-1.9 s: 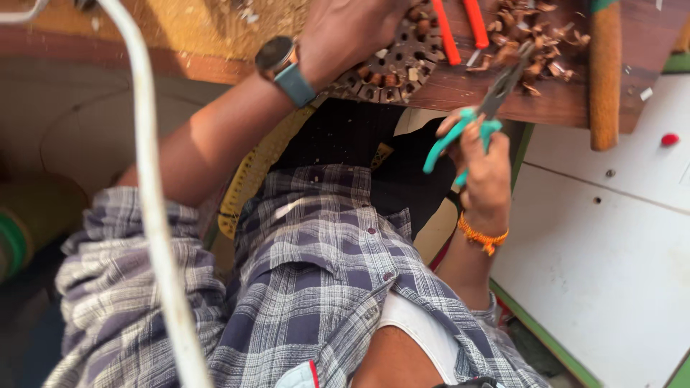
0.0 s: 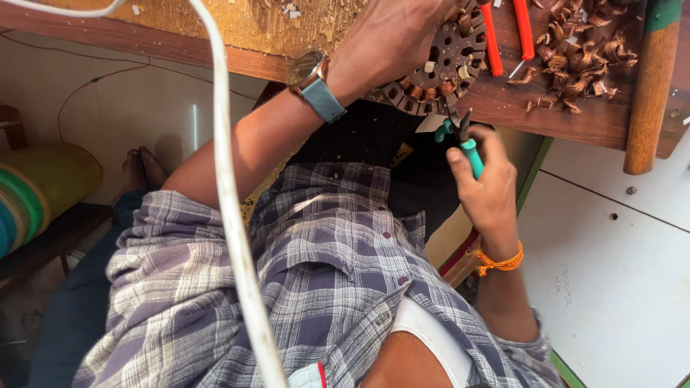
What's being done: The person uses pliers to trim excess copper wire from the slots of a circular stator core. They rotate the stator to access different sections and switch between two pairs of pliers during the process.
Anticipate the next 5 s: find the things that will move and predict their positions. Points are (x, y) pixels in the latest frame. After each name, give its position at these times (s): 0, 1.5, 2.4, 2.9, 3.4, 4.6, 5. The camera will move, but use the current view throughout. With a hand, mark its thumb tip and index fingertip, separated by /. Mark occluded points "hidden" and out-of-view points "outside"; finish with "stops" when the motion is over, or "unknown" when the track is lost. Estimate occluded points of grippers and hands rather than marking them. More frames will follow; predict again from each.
teal-handled long-nose pliers: (460, 135) (457, 139) (446, 139) (581, 120) (567, 119) (467, 128) (458, 130)
left hand: (426, 14)/outside (450, 8)/(454, 8) outside/(436, 11) (428, 1)/(437, 17) outside/(439, 11) (456, 14)/(455, 4) (447, 16)/(450, 9)
right hand: (450, 150)/(464, 133) (445, 152)/(439, 154) (430, 147)/(430, 147) (607, 124)/(569, 86) (611, 140)/(567, 99) (473, 131)/(479, 113) (448, 155)/(449, 147)

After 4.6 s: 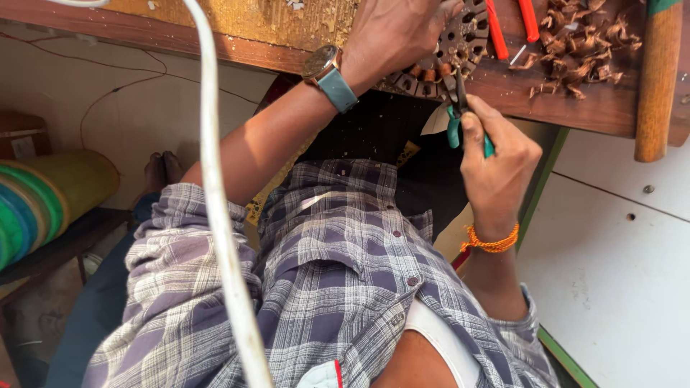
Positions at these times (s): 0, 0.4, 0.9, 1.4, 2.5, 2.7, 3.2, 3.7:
teal-handled long-nose pliers: (463, 112) (456, 118) (449, 121) (446, 128) (497, 132) (466, 132) (450, 119) (446, 127)
left hand: (451, 1)/outside (442, 4)/outside (444, 10)/(446, 3) (448, 8)/outside (459, 12)/outside (452, 6)/(438, 2) (451, 7)/outside (450, 8)/outside
right hand: (468, 114)/(475, 97) (446, 142)/(448, 135) (442, 147)/(430, 143) (433, 155)/(414, 141) (510, 155)/(521, 128) (475, 144)/(483, 120) (453, 132)/(463, 108) (424, 143)/(424, 142)

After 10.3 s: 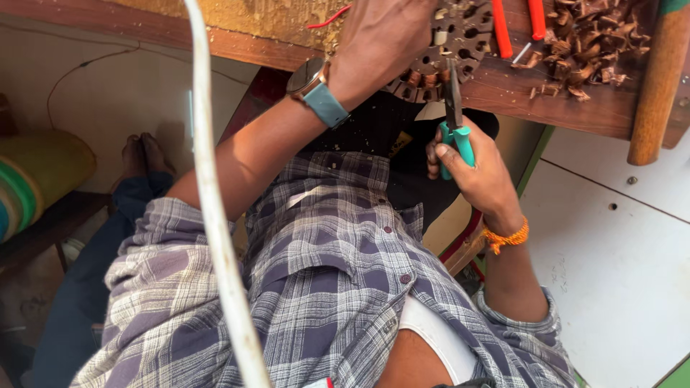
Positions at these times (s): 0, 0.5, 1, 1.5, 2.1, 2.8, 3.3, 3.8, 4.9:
teal-handled long-nose pliers: (454, 125) (453, 135) (480, 128) (628, 103) (644, 83) (644, 79) (663, 61) (668, 55) (470, 125)
round slotted metal stator core: (436, 43) (439, 39) (436, 36) (436, 41) (449, 37) (465, 33) (460, 33) (460, 33) hidden
curled copper winding piece: (445, 75) (466, 80) (485, 69) (665, 47) hidden hidden hidden hidden hidden
left hand: outside outside/(421, 10) outside (462, 31)/outside outside (515, 73)/(510, 16) (572, 50)/(586, 4) outside unknown
right hand: (439, 149)/(436, 142) (463, 157)/(447, 149) (454, 141)/(455, 116) (638, 108)/(656, 88) (655, 104)/(644, 124) (636, 120)/(661, 72) (651, 95)/(663, 62) (670, 90)/(650, 122) (479, 130)/(483, 102)

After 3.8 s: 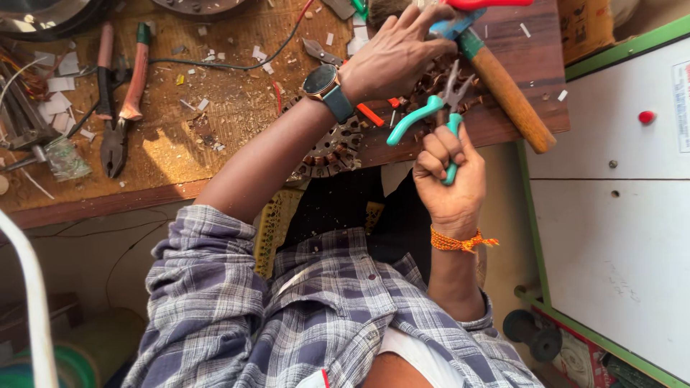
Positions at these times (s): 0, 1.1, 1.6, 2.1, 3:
teal-handled long-nose pliers: (444, 106) (351, 188) (349, 187) (360, 193) (378, 177)
curled copper winding piece: hidden (329, 160) (327, 158) (342, 159) (371, 140)
right hand: (465, 122)/(463, 144) (356, 190)/(354, 172) (343, 199)/(360, 176) (352, 211)/(358, 213) (364, 187)/(373, 186)

